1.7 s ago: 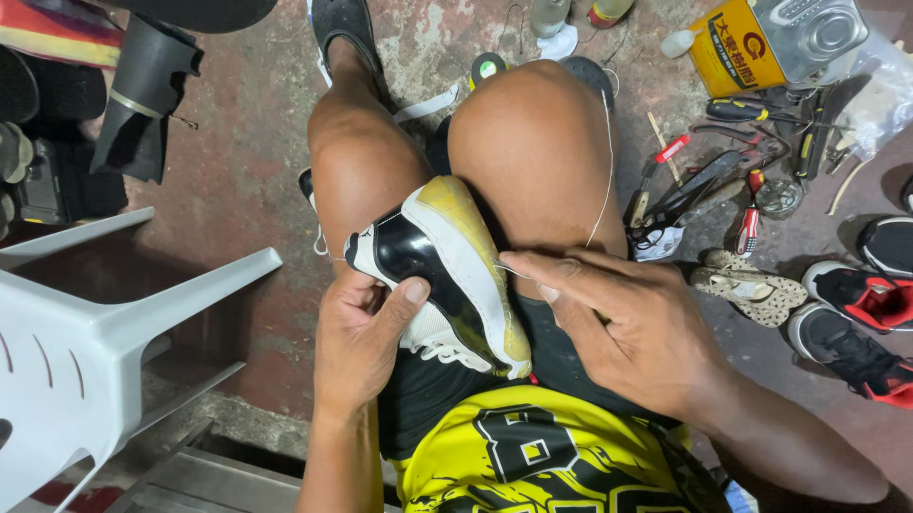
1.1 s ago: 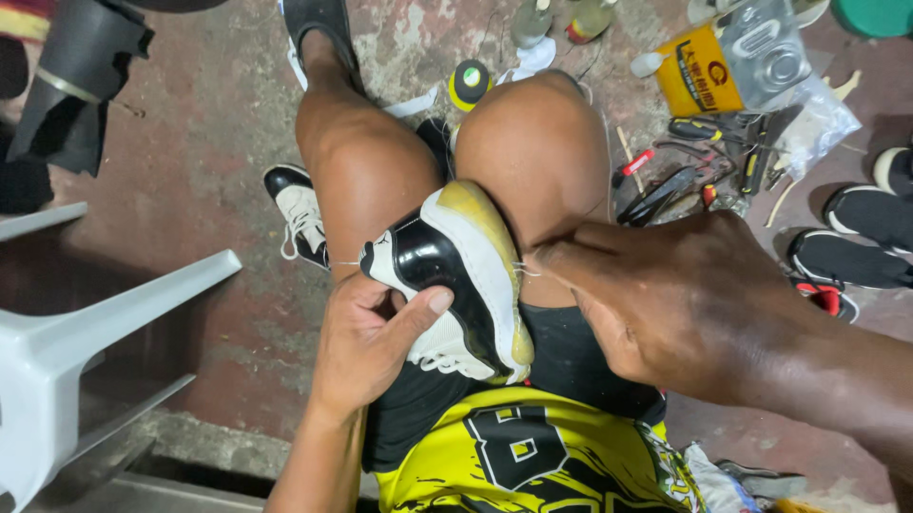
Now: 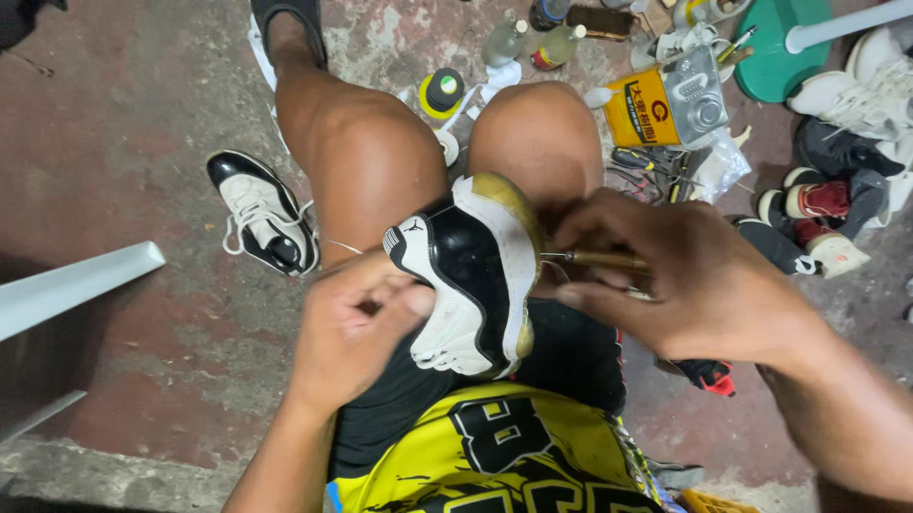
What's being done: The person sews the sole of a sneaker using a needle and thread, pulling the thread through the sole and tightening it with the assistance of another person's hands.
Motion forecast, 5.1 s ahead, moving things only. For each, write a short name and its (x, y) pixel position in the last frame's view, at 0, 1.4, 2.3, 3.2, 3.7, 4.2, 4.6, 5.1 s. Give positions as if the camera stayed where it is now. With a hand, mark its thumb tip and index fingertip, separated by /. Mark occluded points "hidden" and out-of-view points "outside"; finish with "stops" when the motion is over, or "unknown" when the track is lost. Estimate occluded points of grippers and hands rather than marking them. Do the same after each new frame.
black and white sneaker with yellowed sole: (468, 278) (488, 283) (478, 275) (482, 271) (471, 265) (528, 272) (510, 239) (543, 274)
wooden-handled stitching awl: (599, 259) (617, 268) hidden (585, 242) (628, 228) (669, 249) (652, 264) (655, 279)
white sewing thread: (342, 247) (341, 258) (342, 245) (345, 248) (566, 229) (573, 230) (605, 214) (569, 271)
left hand: (422, 290)/(423, 289) (438, 278)/(445, 287) (461, 262)/(483, 249) (445, 264)/(464, 269) (425, 260)/(437, 269) (496, 290)/(483, 271) (613, 268)/(610, 254) (584, 290)/(596, 240)
right hand: (587, 294)/(593, 259) (593, 277)/(593, 261) (581, 297)/(609, 276) (568, 273)/(618, 244) (588, 256)/(672, 240) (624, 256)/(688, 257) (597, 290)/(635, 259) (607, 289)/(613, 287)

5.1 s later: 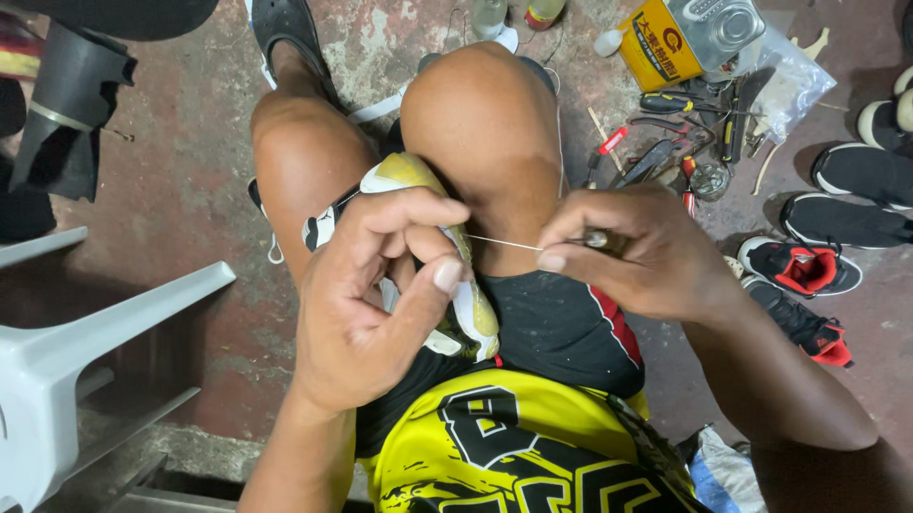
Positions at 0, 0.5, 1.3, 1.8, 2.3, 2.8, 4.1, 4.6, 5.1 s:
black and white sneaker with yellowed sole: (407, 249) (375, 223) (375, 223) (420, 262) (416, 270) (401, 271) (428, 260) (424, 266) (420, 256)
wooden-handled stitching awl: (599, 239) (506, 246) (518, 222) (525, 206) (527, 199) (503, 205) hidden hidden hidden
white sewing thread: (506, 244) (467, 247) (509, 151) (476, 219) (338, 277) (320, 279) (496, 208) (480, 128) (434, 133)
left hand: (458, 260)/(452, 207) (522, 280)/(473, 133) (500, 271)/(477, 201) (395, 269)/(390, 251) (366, 263)/(334, 315) (245, 293)/(241, 311) (376, 273)/(376, 261) (402, 290)/(396, 296) (450, 272)/(409, 261)
right hand: (548, 257)/(555, 255) (497, 248)/(498, 235) (535, 238)/(516, 193) (466, 258)/(469, 158) (465, 249)/(470, 153) (454, 249)/(460, 157) (551, 203)/(563, 225) (440, 241)/(461, 244) (480, 188)/(498, 213)

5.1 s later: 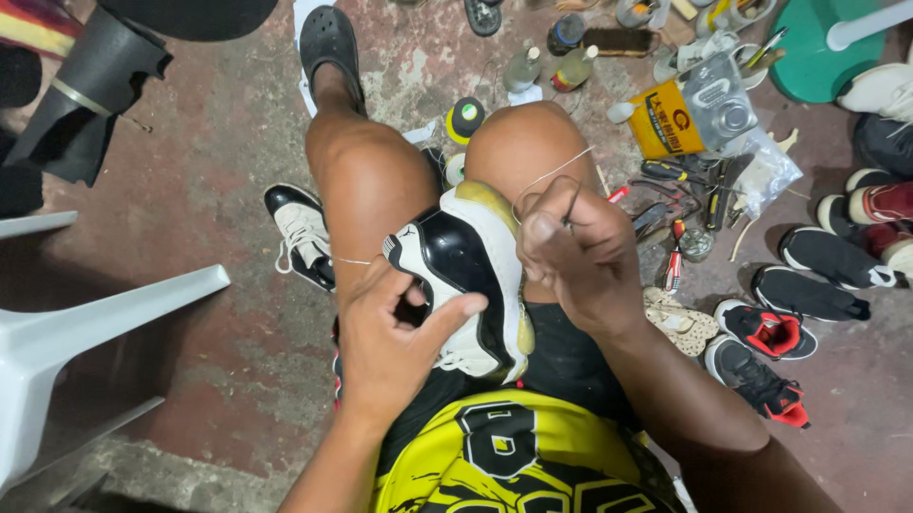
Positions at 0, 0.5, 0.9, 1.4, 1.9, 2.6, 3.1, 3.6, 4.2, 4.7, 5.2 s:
black and white sneaker with yellowed sole: (459, 278) (453, 294) (457, 300) (449, 299) (434, 301) (426, 295) (421, 299) (494, 290) (491, 289) (487, 286) (471, 286)
wooden-handled stitching awl: hidden hidden (578, 322) (576, 325) (550, 300) (516, 266) (509, 260) (633, 272) (640, 274) (579, 278) (551, 276)
white sewing thread: (556, 170) (575, 285) (575, 285) (575, 285) (575, 285) (575, 285) (575, 285) (150, 294) (204, 298) (632, 186) (635, 177)
left hand: (475, 298)/(434, 283) (439, 272)/(456, 254) (443, 280)/(458, 263) (448, 295)/(454, 278) (448, 295)/(449, 292) (442, 294)/(448, 294) (437, 297)/(439, 302) (178, 282)/(142, 274) (414, 327)/(400, 320) (437, 288)/(445, 289) (431, 302)/(452, 294)
right hand: (532, 225)/(541, 248) (671, 261)/(638, 254) (550, 316)/(532, 282) (558, 318)/(532, 277) (535, 280)/(508, 262) (529, 272)/(517, 262) (489, 262)/(506, 255) (597, 274)/(600, 273) (603, 276)/(605, 274) (574, 279)/(579, 277) (557, 288)/(567, 282)

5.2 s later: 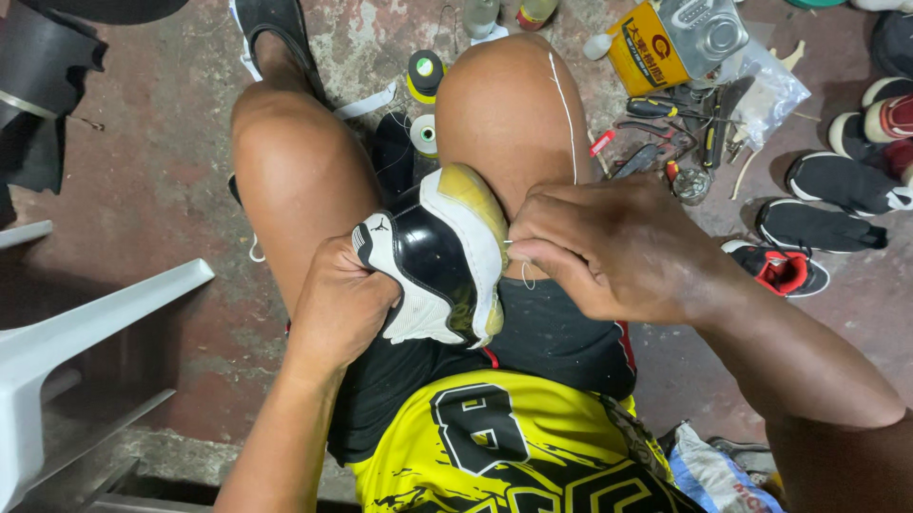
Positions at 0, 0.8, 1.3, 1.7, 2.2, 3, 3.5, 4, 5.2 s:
black and white sneaker with yellowed sole: (435, 261) (430, 257) (433, 256) (424, 257) (399, 221) (399, 221) (399, 221) (399, 221) (398, 250)
wooden-handled stitching awl: (511, 242) (522, 231) (528, 224) (638, 179) (595, 237) (601, 240) (654, 144) (534, 263) (522, 203)
white sewing thread: (568, 121) (557, 119) (551, 114) (539, 207) (537, 216) (524, 241) (529, 195) (508, 185) (336, 299)
left hand: (400, 280)/(420, 270) (409, 274)/(431, 260) (402, 274)/(423, 267) (390, 275)/(405, 272) (530, 294)/(509, 259) (486, 260)/(489, 179) (527, 291)/(472, 150) (537, 280)/(476, 146) (253, 303)/(236, 348)
right hand: (518, 256)/(529, 248) (532, 265)/(540, 249) (505, 259)/(586, 227) (582, 211)/(680, 199) (558, 258)/(645, 246) (558, 262)/(571, 262) (608, 134)/(624, 133) (555, 251)/(547, 217) (455, 249)/(460, 169)

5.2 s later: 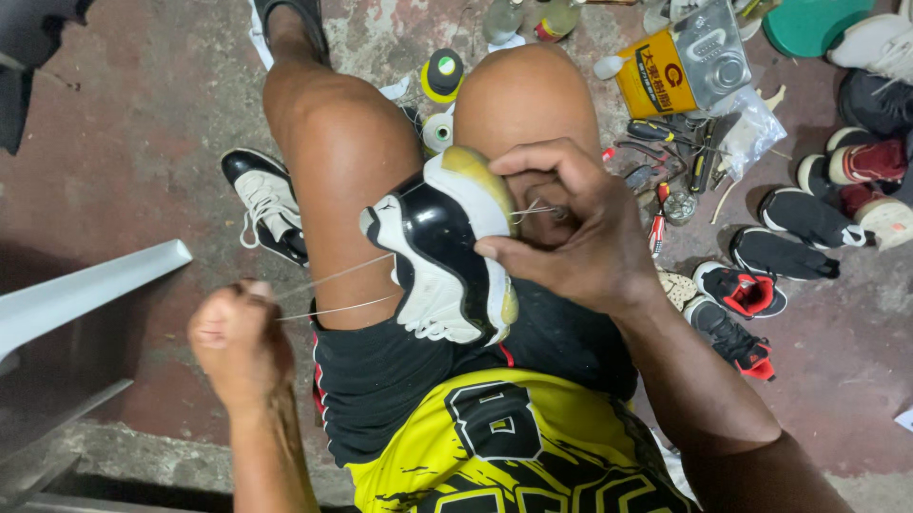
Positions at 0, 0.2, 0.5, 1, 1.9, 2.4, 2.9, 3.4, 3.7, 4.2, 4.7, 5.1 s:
black and white sneaker with yellowed sole: (448, 249) (436, 262) (435, 266) (447, 248) (450, 243) (457, 238) (452, 246) (445, 245) (444, 250) (437, 254) (426, 259) (423, 272)
wooden-handled stitching awl: (553, 212) (539, 214) (551, 229) (556, 218) (543, 219) (611, 198) (595, 262) (591, 264) (517, 230) (508, 224) (550, 225) (581, 226)
white sewing thread: (335, 292) (337, 271) (531, 221) (498, 235) (542, 152) (537, 210) (320, 261) stops
left hand: (253, 290)/(231, 336) (242, 279)/(226, 294) (388, 274)/(361, 240) (387, 260)/(365, 298) (402, 275)/(383, 289) (464, 267)/(434, 231) (445, 270)/(441, 243) (442, 275)/(435, 244) (450, 282)/(440, 255) (452, 278)/(445, 268) (446, 280)/(405, 317) (394, 291)/(399, 290)
right hand: (481, 252)/(497, 173) (482, 256)/(499, 170) (512, 288)/(536, 147) (513, 267)/(535, 176) (494, 218)/(514, 229) (629, 151)/(582, 183) (551, 249)/(531, 220) (549, 253)/(523, 219) (568, 262)/(539, 221) (550, 231)/(523, 219) (497, 235)/(520, 233) (501, 238)/(511, 233)

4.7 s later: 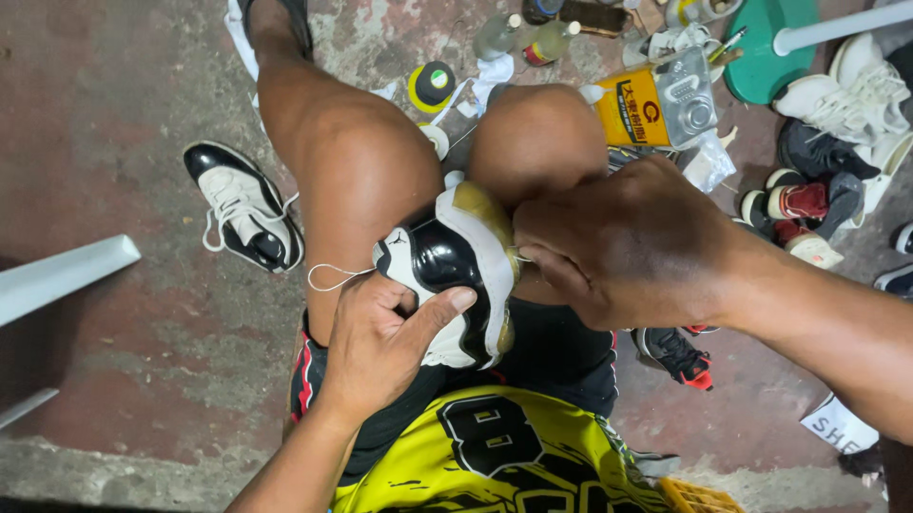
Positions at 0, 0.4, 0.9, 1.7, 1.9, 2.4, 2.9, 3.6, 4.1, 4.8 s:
black and white sneaker with yellowed sole: (451, 274) (451, 283) (498, 270) (506, 284) (492, 281) (485, 282) (496, 281) (481, 276) (490, 279) (527, 252)
wooden-handled stitching awl: (577, 246) (603, 248) (632, 250) (595, 268) (587, 269) hidden hidden (625, 237) (673, 254) (655, 263)
white sewing thread: (335, 276) (335, 276) (387, 278) (378, 279) hidden hidden hidden (577, 273) (572, 251) (599, 256)
left hand: (465, 295)/(418, 331) (411, 304)/(414, 302) (350, 316)/(324, 263) (448, 288)/(453, 295) (446, 293)/(449, 305) (444, 306)/(464, 298) (463, 290)/(485, 282) (441, 282)/(456, 283) (393, 286)/(387, 269) (588, 260)/(593, 247)
right hand: (530, 254)/(554, 253) (531, 256)/(542, 253) (609, 257)/(603, 244) (609, 274)/(608, 265) (600, 280)/(604, 272) (594, 297)/(617, 289) (603, 290)/(625, 282) (583, 268)/(669, 250) (625, 267)/(700, 268) (587, 314)/(605, 234)

